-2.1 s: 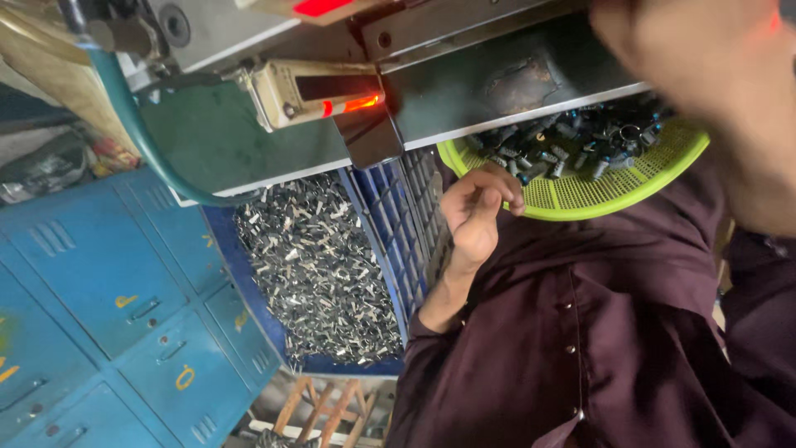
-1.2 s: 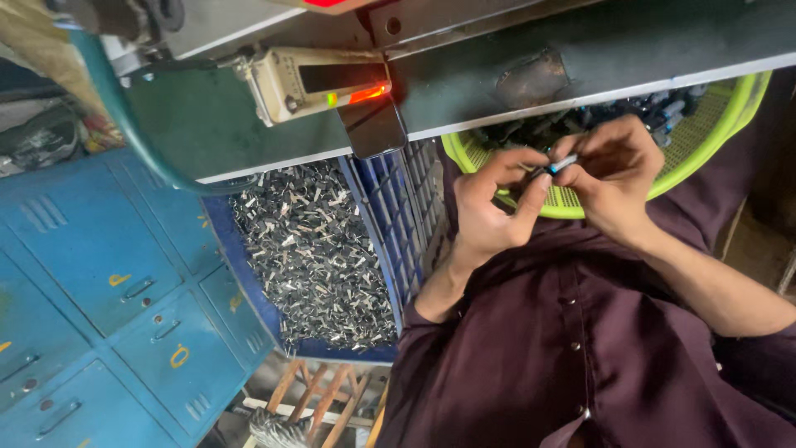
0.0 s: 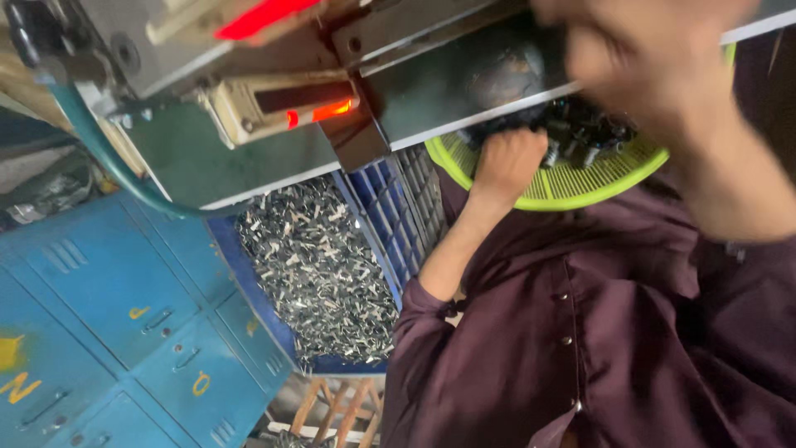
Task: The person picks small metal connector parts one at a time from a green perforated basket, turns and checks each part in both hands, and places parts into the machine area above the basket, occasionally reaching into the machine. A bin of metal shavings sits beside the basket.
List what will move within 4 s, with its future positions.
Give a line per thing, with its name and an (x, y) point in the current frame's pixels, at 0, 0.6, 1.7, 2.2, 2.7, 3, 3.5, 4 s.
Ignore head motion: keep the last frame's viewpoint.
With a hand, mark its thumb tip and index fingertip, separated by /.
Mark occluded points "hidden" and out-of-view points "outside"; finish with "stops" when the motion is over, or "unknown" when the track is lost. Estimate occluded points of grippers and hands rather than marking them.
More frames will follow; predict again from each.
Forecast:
small cylindrical metal connector: hidden hidden hidden hidden (492, 178) (500, 162) hidden hidden
left hand: (545, 127)/(541, 134) (539, 176)/(546, 160) (446, 117)/(442, 104) (377, 187)/(402, 193) (488, 185)/(476, 175) (479, 179)/(476, 171) (316, 249)/(329, 214) (492, 136)/(494, 136)
right hand: (614, 23)/(586, 29) (578, 166)/(587, 152) unknown

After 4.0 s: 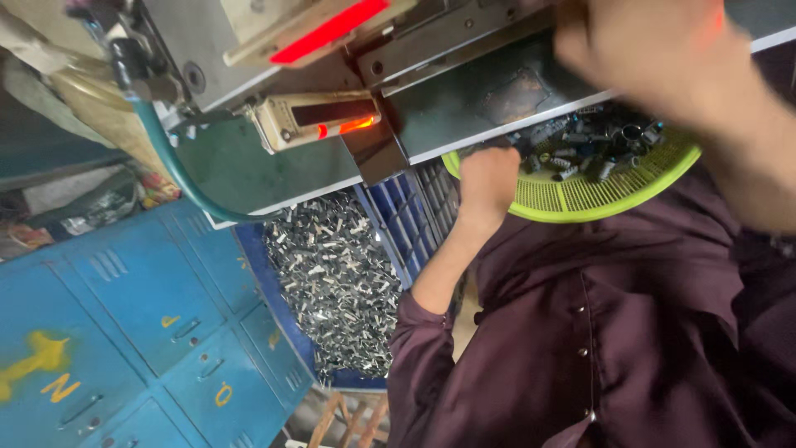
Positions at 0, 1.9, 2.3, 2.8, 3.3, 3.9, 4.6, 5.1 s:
small cylindrical metal connector: hidden (508, 179) (533, 177) (569, 153) hidden hidden hidden hidden
small cylindrical metal connector: hidden hidden hidden hidden hidden hidden (560, 182) (604, 122)
left hand: (509, 153)/(511, 154) (497, 198)/(479, 183) (529, 183)/(518, 168) (410, 264)/(403, 254) (553, 154)/(545, 148) (537, 150)/(539, 142) (557, 181)/(539, 170) (503, 190)/(494, 183)
right hand: (596, 19)/(570, 18) (598, 79)/(595, 62) (555, 167)/(556, 161) (579, 145)/(585, 133) (599, 23)/(599, 16) (614, 142)/(614, 147) (578, 175)/(560, 166) (591, 113)/(606, 103)

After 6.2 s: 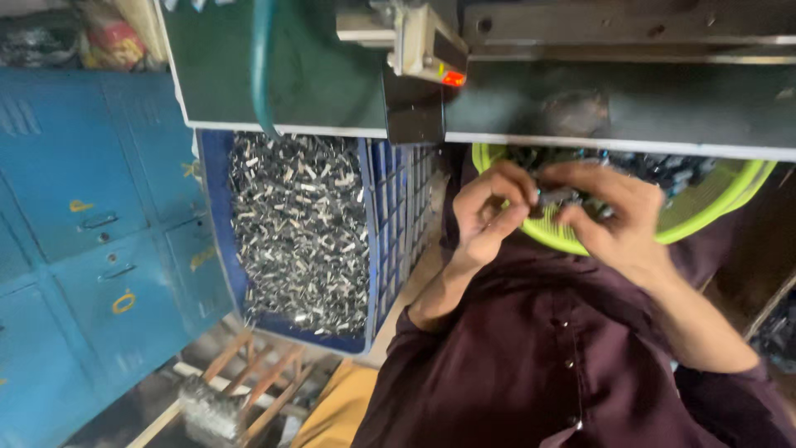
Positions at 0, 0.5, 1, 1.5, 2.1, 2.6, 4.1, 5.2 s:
small cylindrical metal connector: (556, 197) (585, 201) (642, 103) hidden hidden hidden hidden hidden
left hand: (527, 209)/(522, 204) (564, 207)/(564, 191) (541, 155)/(556, 127) outside (561, 15)/outside (585, 30)/(585, 9) (667, 7)/outside (535, 213)/(530, 198)
right hand: (564, 212)/(564, 181) (594, 196)/(615, 188) (645, 107)/(643, 106) (676, 21)/(660, 2) (593, 186)/(574, 187) (584, 217)/(564, 202) (551, 227)/(534, 213) (570, 193)/(566, 180)

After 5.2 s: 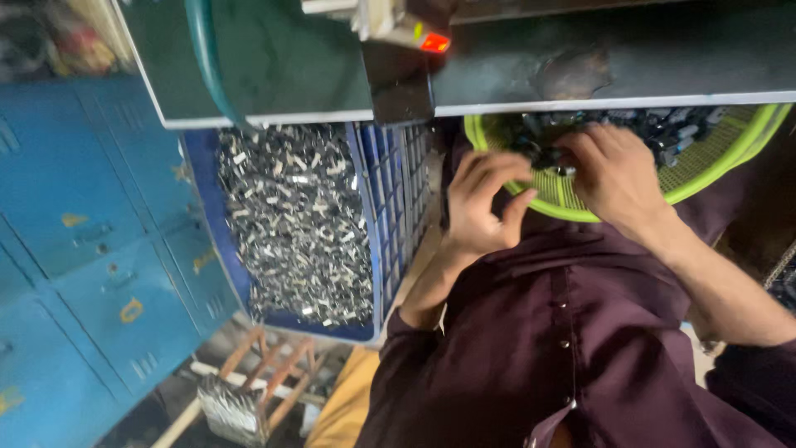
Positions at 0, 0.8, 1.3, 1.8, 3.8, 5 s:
small cylindrical metal connector: (563, 159) (584, 191) (679, 45) hidden hidden hidden
left hand: (534, 182)/(527, 168) (559, 201)/(577, 189) (526, 166)/(521, 154) (512, 183)/(504, 166) (637, 122)/(655, 106) (564, 180)/(582, 167)
right hand: (569, 158)/(564, 145) (594, 200)/(612, 187) (650, 77)/(667, 66) (680, 59)/(702, 32) unknown

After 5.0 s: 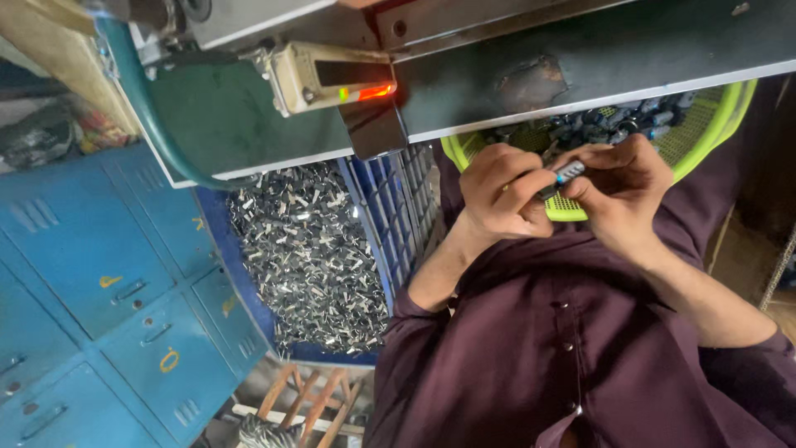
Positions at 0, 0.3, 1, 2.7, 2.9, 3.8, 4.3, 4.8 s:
small cylindrical metal connector: (568, 172) (589, 145) hidden hidden hidden hidden hidden hidden
small cylindrical metal connector: hidden hidden hidden hidden (590, 149) (579, 165) hidden hidden
left hand: (541, 184)/(553, 170) (515, 198)/(507, 186) (510, 177)/(494, 160) (582, 135)/(564, 135) (576, 154)/(567, 149) (491, 226)/(496, 219) (518, 170)/(518, 160) (545, 165)/(544, 153)
right hand: (576, 166)/(599, 165) (593, 141)/(615, 125) (608, 100)/(623, 83) unknown

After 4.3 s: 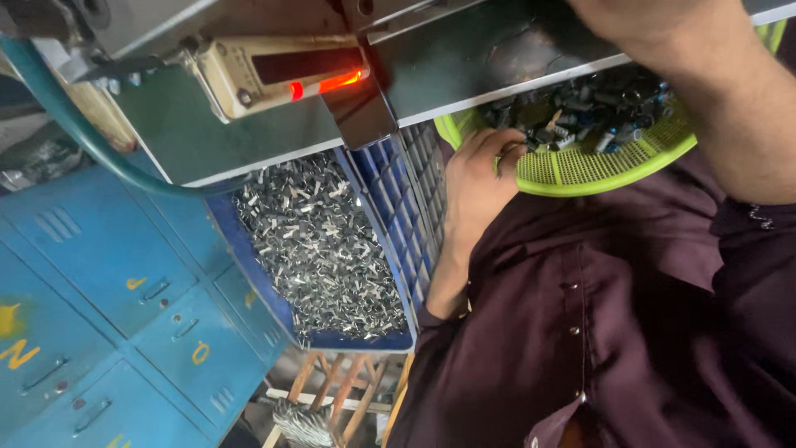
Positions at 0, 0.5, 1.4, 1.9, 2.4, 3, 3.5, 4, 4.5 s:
small cylindrical metal connector: hidden hidden hidden hidden hidden (579, 136) (565, 138) (611, 14) hidden
left hand: (521, 144)/(520, 133) (550, 135)/(549, 122) (524, 166)/(539, 149) (576, 151)/(565, 122) (580, 136)/(588, 125) (545, 169)/(541, 125) (548, 153)/(544, 136) (495, 151)/(495, 136) (464, 189)/(504, 184)

